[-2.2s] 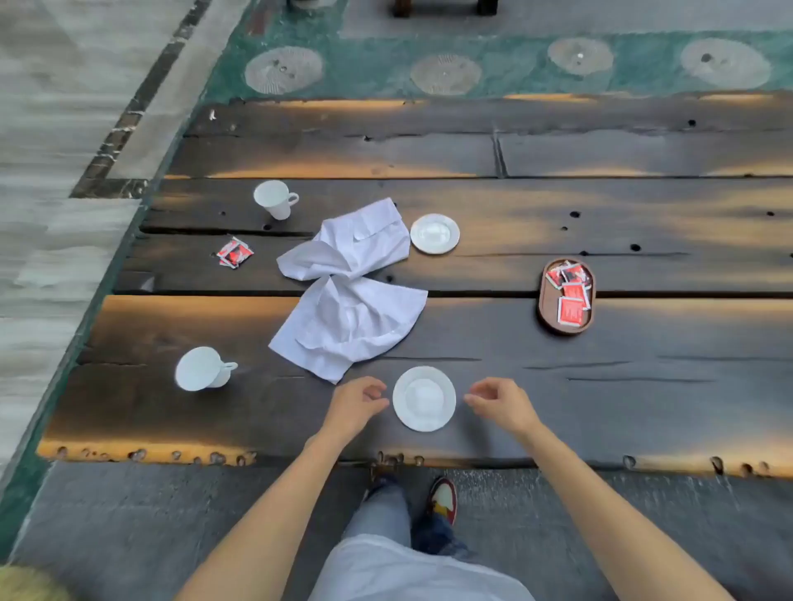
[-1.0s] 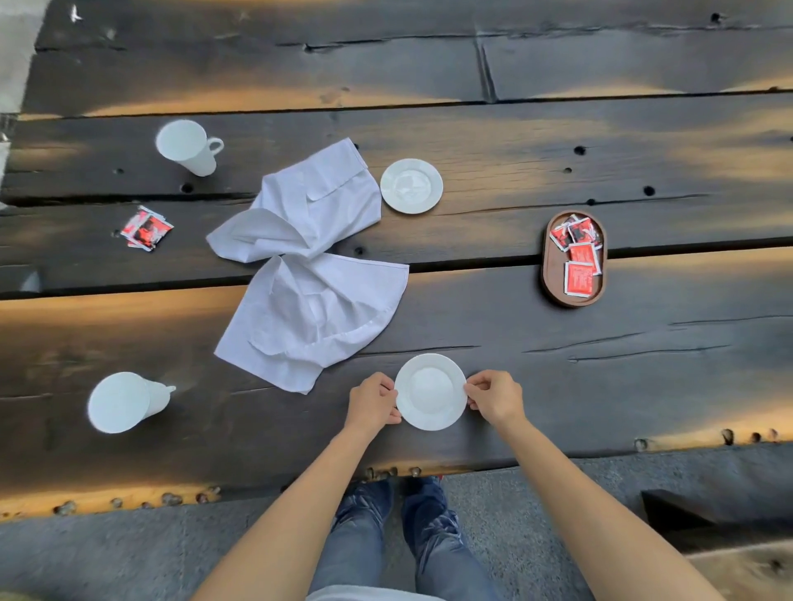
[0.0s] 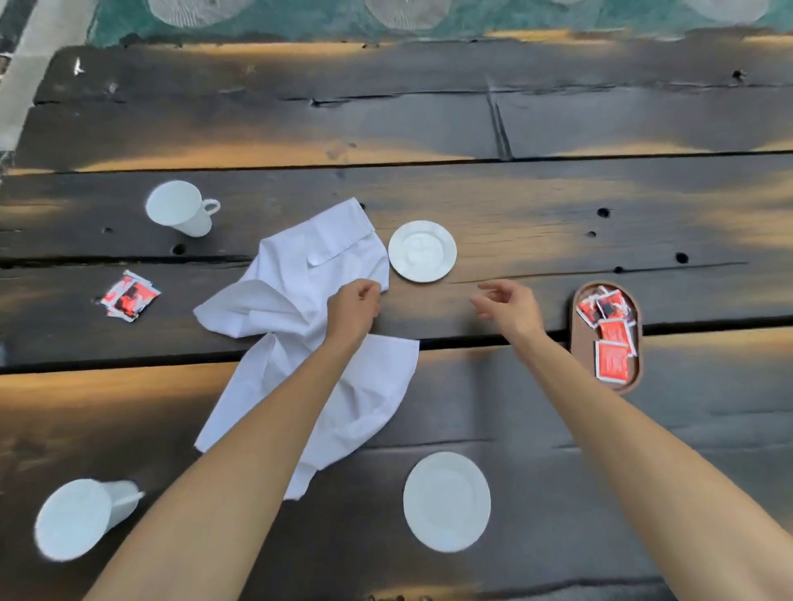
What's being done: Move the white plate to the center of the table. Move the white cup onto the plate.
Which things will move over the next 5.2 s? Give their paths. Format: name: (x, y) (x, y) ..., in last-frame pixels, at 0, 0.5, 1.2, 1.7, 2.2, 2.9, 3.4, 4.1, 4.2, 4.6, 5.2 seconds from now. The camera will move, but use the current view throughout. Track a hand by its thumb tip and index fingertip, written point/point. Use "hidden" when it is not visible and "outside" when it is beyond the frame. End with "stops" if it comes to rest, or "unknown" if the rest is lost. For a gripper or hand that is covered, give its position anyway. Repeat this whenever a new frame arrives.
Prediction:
white cup with handle: (83, 515) (83, 515) (83, 515) (83, 515) (83, 515) (83, 515) (90, 511) (173, 480) (208, 475) (354, 481) (451, 502)
left hand: (373, 288)/(383, 296) (390, 259)/(397, 258) (383, 259)/(388, 250) (346, 317)/(340, 303) (181, 512)/(157, 482) (61, 579)/(24, 511) (78, 559)/(56, 502) (160, 529)/(135, 473) (196, 526)/(173, 469) (350, 530)/(325, 469) (444, 551)/(430, 489)
right hand: (475, 301)/(480, 292) (457, 257)/(454, 254) (464, 251)/(468, 251) (437, 302)/(441, 296) (239, 479)/(250, 455) (96, 531)/(97, 493) (102, 541)/(92, 484) (180, 522)/(173, 458) (215, 520)/(208, 454) (368, 531)/(350, 479) (474, 551)/(468, 490)

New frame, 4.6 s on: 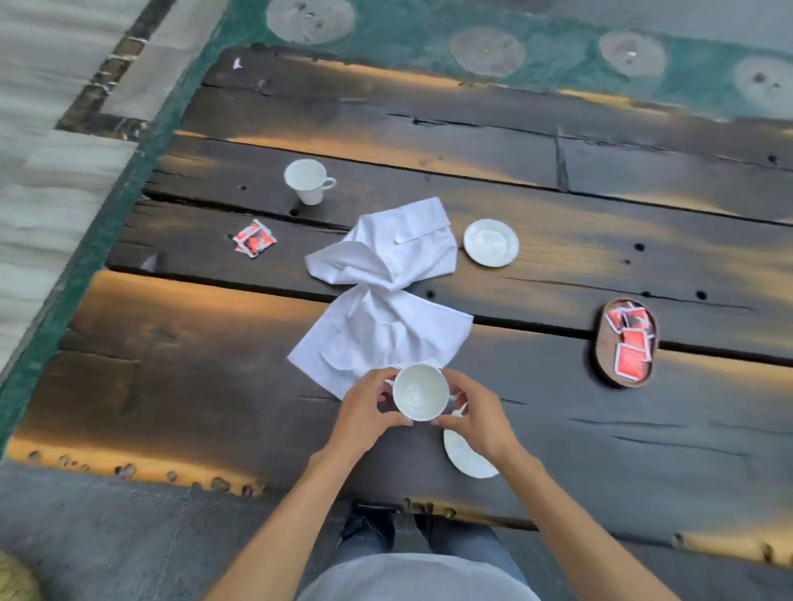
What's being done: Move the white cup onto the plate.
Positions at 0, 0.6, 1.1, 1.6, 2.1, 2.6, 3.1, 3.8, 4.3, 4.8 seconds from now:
white cup with handle: (421, 392) (487, 434) stops
white cup with handle: (307, 180) (307, 180) (307, 180) (307, 180) (307, 180) (307, 180) (304, 178) (391, 183) (490, 219) (501, 225)
left hand: (415, 425)/(405, 375) (480, 459)/(474, 414) (486, 464)/(473, 419) (424, 418)/(416, 374) (320, 255)/(310, 230) (294, 199)/(278, 168) (297, 200)/(294, 171) (381, 205)/(386, 174) (479, 238)/(485, 211) (491, 243)/(493, 216)
right hand: (431, 423)/(429, 378) (501, 467)/(503, 422) (500, 466)/(504, 423) (539, 431)/(538, 387) (416, 266)/(422, 236) (321, 189)/(331, 156) (310, 198)/(314, 165) (395, 208)/(401, 171) (495, 244)/(498, 207) (507, 248)/(508, 213)

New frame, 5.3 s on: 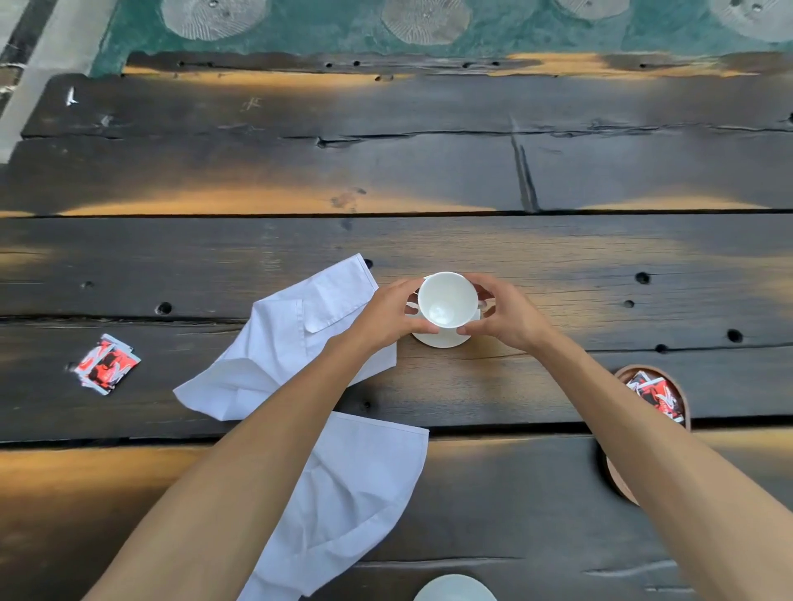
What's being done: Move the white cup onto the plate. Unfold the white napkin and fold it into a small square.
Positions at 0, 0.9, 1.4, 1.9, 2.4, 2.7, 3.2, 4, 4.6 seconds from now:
white cloth napkin: (344, 496) (344, 496) (344, 496) (296, 505) (233, 585) (186, 590) (153, 547) outside outside
left hand: (438, 329)/(435, 282) (284, 368)/(278, 327) (285, 584)/(285, 544) (246, 586)/(229, 595) outside outside outside outside outside
right hand: (459, 334)/(457, 278) (445, 361)/(457, 287) (354, 558)/(355, 503) (379, 553)/(384, 539) (360, 544)/(350, 582) outside (454, 597)/(485, 588) outside outside

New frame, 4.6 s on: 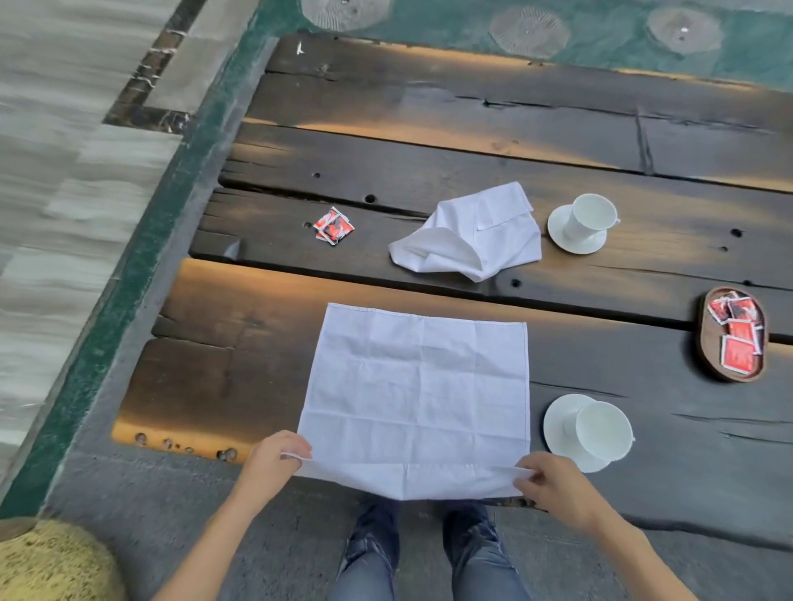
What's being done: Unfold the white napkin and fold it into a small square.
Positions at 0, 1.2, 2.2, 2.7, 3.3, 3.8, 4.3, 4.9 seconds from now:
white cloth napkin: (419, 399) (417, 401) (442, 342) (451, 314) (459, 385) (422, 384) (421, 387) (414, 381)
left hand: (293, 462)/(311, 457) (305, 420)/(307, 420) (288, 300)/(289, 302) (288, 275)/(295, 274) (299, 309)/(308, 309) (320, 354)/(312, 350) (320, 379)/(317, 396) (357, 386)/(359, 397)
right hand: (526, 484)/(528, 495) (525, 443)/(517, 441) (612, 337)/(610, 337) (630, 311)/(618, 309) (617, 305)/(610, 314) (530, 372)/(533, 368) (520, 393)/(532, 396) (442, 363)/(459, 325)

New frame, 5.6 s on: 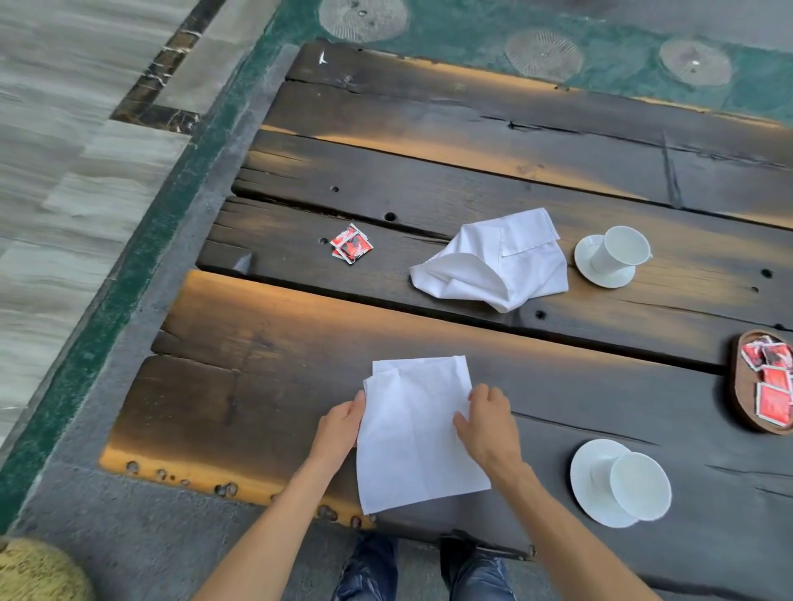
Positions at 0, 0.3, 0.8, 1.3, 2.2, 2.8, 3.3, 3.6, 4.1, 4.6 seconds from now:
white cloth napkin: (419, 432) (420, 432) (429, 418) (426, 422) (445, 433) (437, 439) (441, 442) (457, 437) (468, 417) (486, 416)
left hand: (365, 391)/(370, 424) (384, 410)/(382, 402) (399, 388)/(407, 380) (391, 433)/(387, 420) (391, 440)/(383, 446) (400, 437)/(406, 446) (415, 440)/(408, 443) (432, 435)/(421, 425) (447, 417)/(451, 405) (445, 456)/(459, 446)
right hand: (460, 413)/(474, 405) (478, 410)/(484, 414) (468, 357)/(472, 336) (474, 404)/(495, 391) (493, 429)/(503, 433) (436, 441)/(444, 447) (455, 431)/(458, 434) (468, 430)/(470, 428) (493, 424)/(485, 409) (524, 444)/(527, 450)

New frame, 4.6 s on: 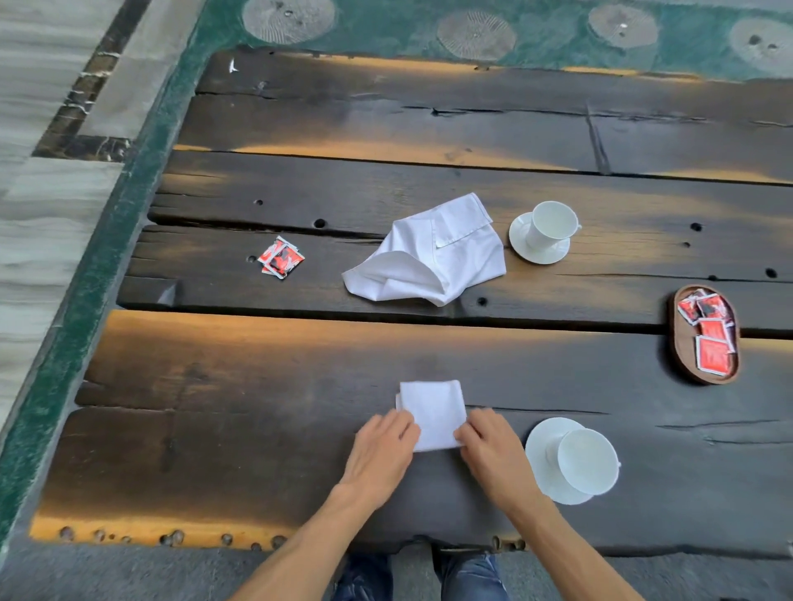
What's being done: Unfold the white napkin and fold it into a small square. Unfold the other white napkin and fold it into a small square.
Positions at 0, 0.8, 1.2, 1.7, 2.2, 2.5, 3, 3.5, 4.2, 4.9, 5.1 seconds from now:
white cloth napkin: (431, 415) (434, 455) (464, 451) (473, 433) stops
white cloth napkin: (430, 253) (430, 253) (430, 253) (430, 253) (430, 253) (438, 251) (433, 212) (456, 139) (431, 73) (417, 284) (418, 286)
left hand: (394, 463)/(406, 451) (424, 505)/(422, 447) (453, 515)/(450, 452) (458, 437)/(466, 425) (393, 293)/(402, 264) (380, 271)/(386, 267) (359, 186)/(375, 177) (284, 68)/(278, 75) outside (318, 366)/(323, 367) (332, 381)/(332, 382)
right hand: (471, 438)/(473, 444) (458, 507)/(449, 453) (495, 521)/(491, 458) (531, 408)/(514, 394) (433, 276)/(445, 257) (442, 270)/(440, 272) (482, 100)/(469, 106) outside outside (528, 331)/(539, 315) (516, 292)/(531, 267)

